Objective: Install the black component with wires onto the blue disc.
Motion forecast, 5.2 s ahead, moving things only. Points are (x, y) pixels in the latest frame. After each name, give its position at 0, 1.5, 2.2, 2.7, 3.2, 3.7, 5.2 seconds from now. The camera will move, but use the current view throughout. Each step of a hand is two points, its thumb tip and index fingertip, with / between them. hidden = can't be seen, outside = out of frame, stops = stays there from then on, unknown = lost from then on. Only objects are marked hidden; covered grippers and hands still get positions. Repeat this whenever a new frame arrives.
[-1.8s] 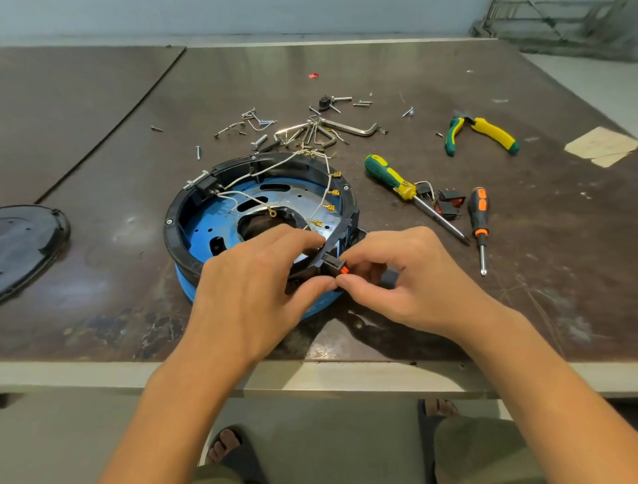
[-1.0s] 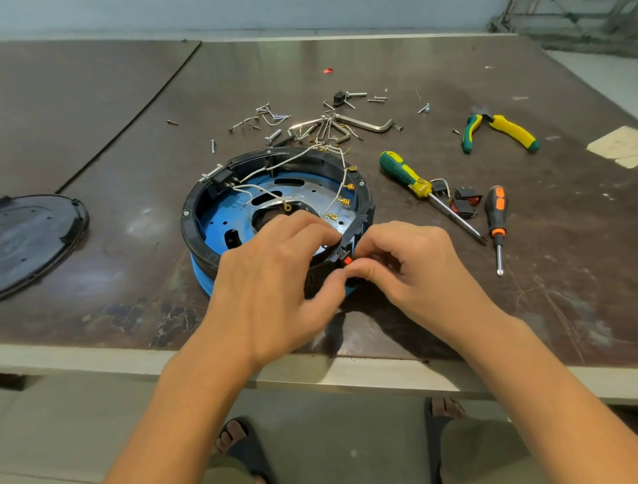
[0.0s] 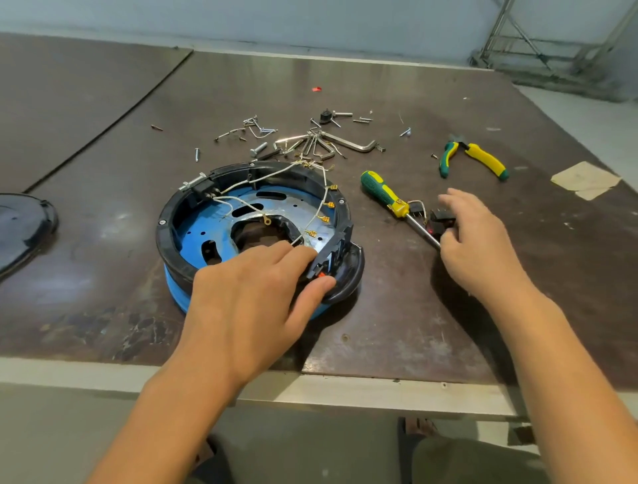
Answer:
blue disc base with black rim: (257, 236) (256, 248) (254, 250) stops
black and red rocker switch: (435, 229) (352, 228) (351, 272) (343, 291) (338, 288) (336, 285) hidden
left hand: (330, 269)/(311, 266) (341, 287)/(325, 268) (353, 306)/(333, 250) (352, 311)/(332, 274) (358, 317)/(338, 260) (359, 295)/(334, 260) (340, 274)/(323, 270)
right hand: (453, 234)/(434, 205) (363, 225)/(347, 219) (350, 286)/(360, 276) (342, 311)/(356, 304) (331, 306)/(349, 302) (332, 305)/(341, 296) (434, 239)/(435, 218)

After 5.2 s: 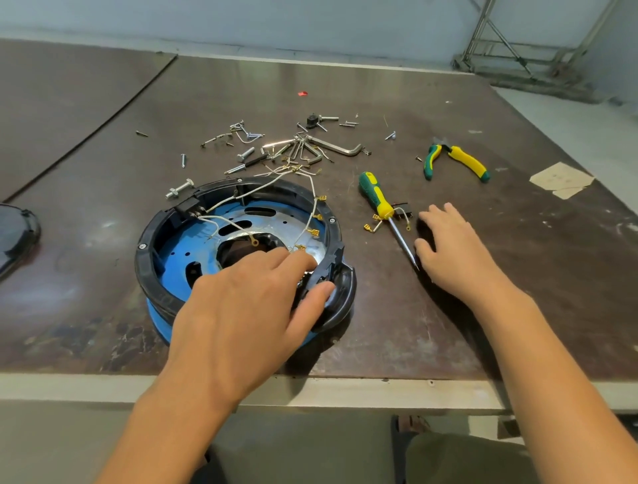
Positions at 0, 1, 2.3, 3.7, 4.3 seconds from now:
black and red rocker switch: hidden (380, 226) (346, 274) (331, 271) (332, 275)
left hand: (328, 278)/(311, 274) (330, 278)/(317, 258) (339, 291)/(314, 282) (334, 292)/(320, 243) (334, 291)/(327, 246)
right hand: (420, 240)/(420, 220) (392, 222)/(377, 204) (353, 280)/(348, 275) (330, 282)/(336, 268) (336, 268)/(339, 266)

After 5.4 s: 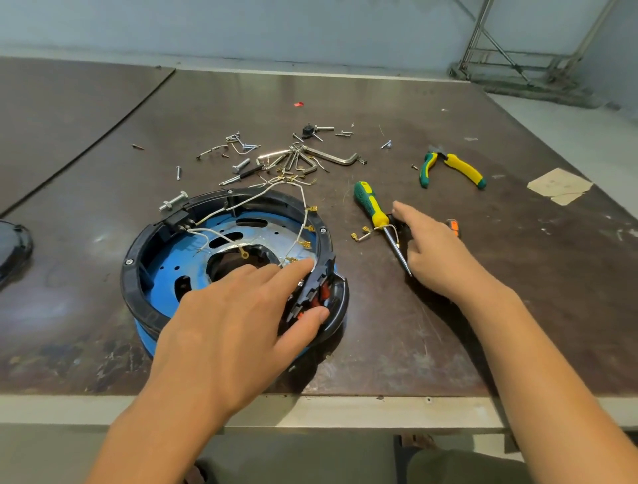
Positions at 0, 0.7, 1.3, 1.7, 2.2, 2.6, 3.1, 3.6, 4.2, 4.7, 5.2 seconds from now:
blue disc base with black rim: (231, 267) (231, 269) (232, 268) (233, 268) (231, 268) (231, 266) (230, 265) (231, 268) (233, 266) (249, 274) (281, 276)
black and red rocker switch: (395, 220) (373, 239) (342, 267) (344, 278) (337, 269) (331, 266) (329, 261) (328, 268) hidden hidden hidden
left hand: (322, 303)/(305, 265) (323, 305)/(306, 268) (327, 304)/(313, 263) (328, 301)/(313, 258) (328, 306)/(313, 270) (331, 306)/(326, 258) (328, 315)/(329, 233) (323, 301)/(317, 252) (325, 292)/(302, 263) (251, 372)/(252, 297) (348, 356)/(317, 345)
right hand: (415, 246)/(393, 208) (405, 221)/(403, 204) (353, 274)/(348, 255) (349, 281)/(345, 269) (335, 281)/(338, 266) (324, 284)/(332, 261) (329, 275)/(332, 255) (331, 273)/(334, 267) (297, 264)/(285, 247) (308, 308)/(300, 267) (321, 258)/(324, 206)

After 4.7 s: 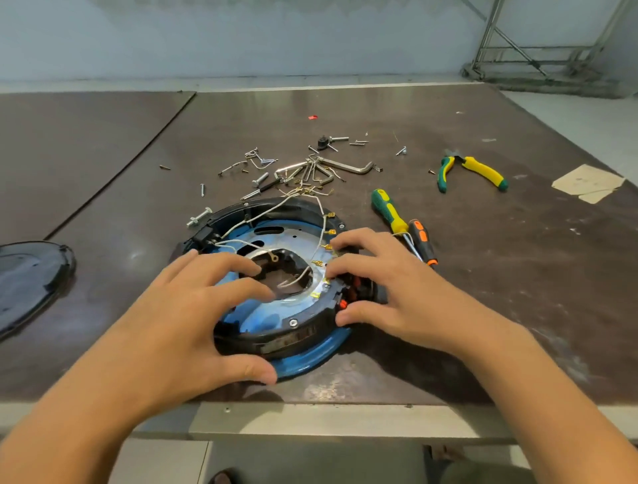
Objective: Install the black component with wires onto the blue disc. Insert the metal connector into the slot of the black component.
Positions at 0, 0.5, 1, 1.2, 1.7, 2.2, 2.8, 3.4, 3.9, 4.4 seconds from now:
blue disc base with black rim: (274, 284) (305, 285) (308, 324) (303, 355) (307, 345) stops
white wire with brass connectors: (324, 222) (324, 222) (324, 222) (324, 222) (266, 278) (309, 233) (305, 280) (306, 277) stops
left hand: (282, 380)/(279, 307) (374, 363)/(343, 353) (277, 281)/(276, 253) (254, 270)/(244, 229) (250, 272)/(256, 241) (292, 239)/(281, 207) (278, 278)/(281, 262) (290, 271)/(279, 278) (290, 269)/(283, 273) (291, 269)/(284, 271)
right hand: (332, 316)/(322, 276) (343, 267)/(344, 216) (365, 259)/(358, 227) (345, 270)/(342, 231) (345, 250)/(342, 227) (324, 243)/(320, 211) (313, 273)/(315, 267) (323, 276)/(326, 290) (327, 276)/(326, 289) (323, 276)/(320, 280)

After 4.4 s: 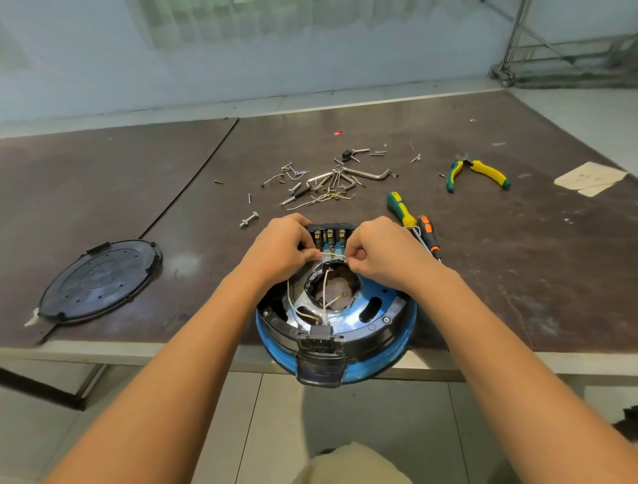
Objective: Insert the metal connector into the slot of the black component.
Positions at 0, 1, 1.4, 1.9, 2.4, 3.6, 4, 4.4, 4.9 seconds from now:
left hand: (320, 253)/(315, 255) (324, 253)/(320, 216) (325, 252)/(318, 212) (323, 254)/(318, 214) (322, 256)/(319, 214) (321, 250)/(321, 220) (330, 255)/(328, 231) (331, 259)/(327, 254) (332, 257)/(326, 255)

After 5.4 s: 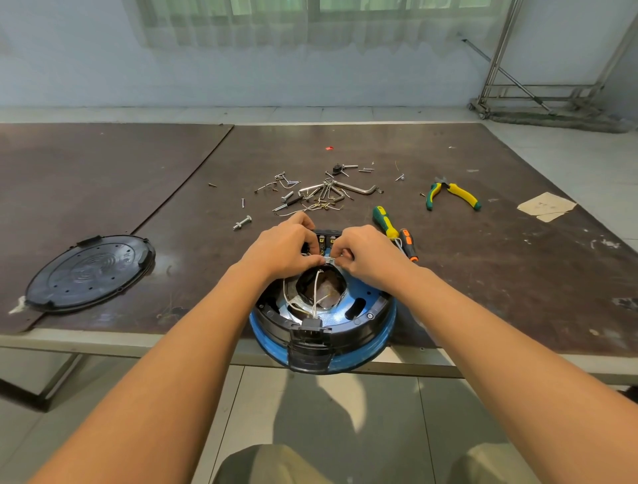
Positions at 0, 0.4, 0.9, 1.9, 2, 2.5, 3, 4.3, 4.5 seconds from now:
left hand: (327, 261)/(316, 259) (320, 257)/(321, 257) (320, 256)/(322, 257) (320, 257)/(323, 258) (319, 256)/(323, 258) (304, 254)/(317, 256) (302, 254)/(317, 255) (312, 255)/(322, 256) (311, 254)/(321, 255)

